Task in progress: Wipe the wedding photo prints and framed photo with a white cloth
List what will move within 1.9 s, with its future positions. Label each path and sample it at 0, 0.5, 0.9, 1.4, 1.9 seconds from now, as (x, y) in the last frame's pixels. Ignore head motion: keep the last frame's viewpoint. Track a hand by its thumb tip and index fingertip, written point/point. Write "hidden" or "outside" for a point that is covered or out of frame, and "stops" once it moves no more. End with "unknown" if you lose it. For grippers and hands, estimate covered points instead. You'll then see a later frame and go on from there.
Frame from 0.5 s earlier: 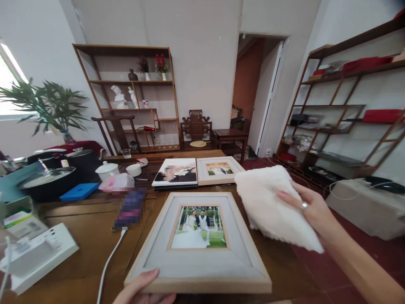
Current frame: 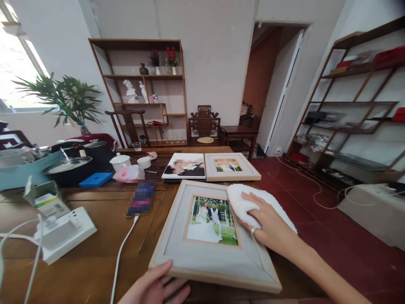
white cloth: (258, 208) (258, 210) (257, 210) (248, 193) (238, 194)
right hand: (249, 223)/(241, 217) (260, 233)/(241, 226) (256, 229)/(238, 223) (257, 213)/(243, 206) (237, 213)/(227, 210)

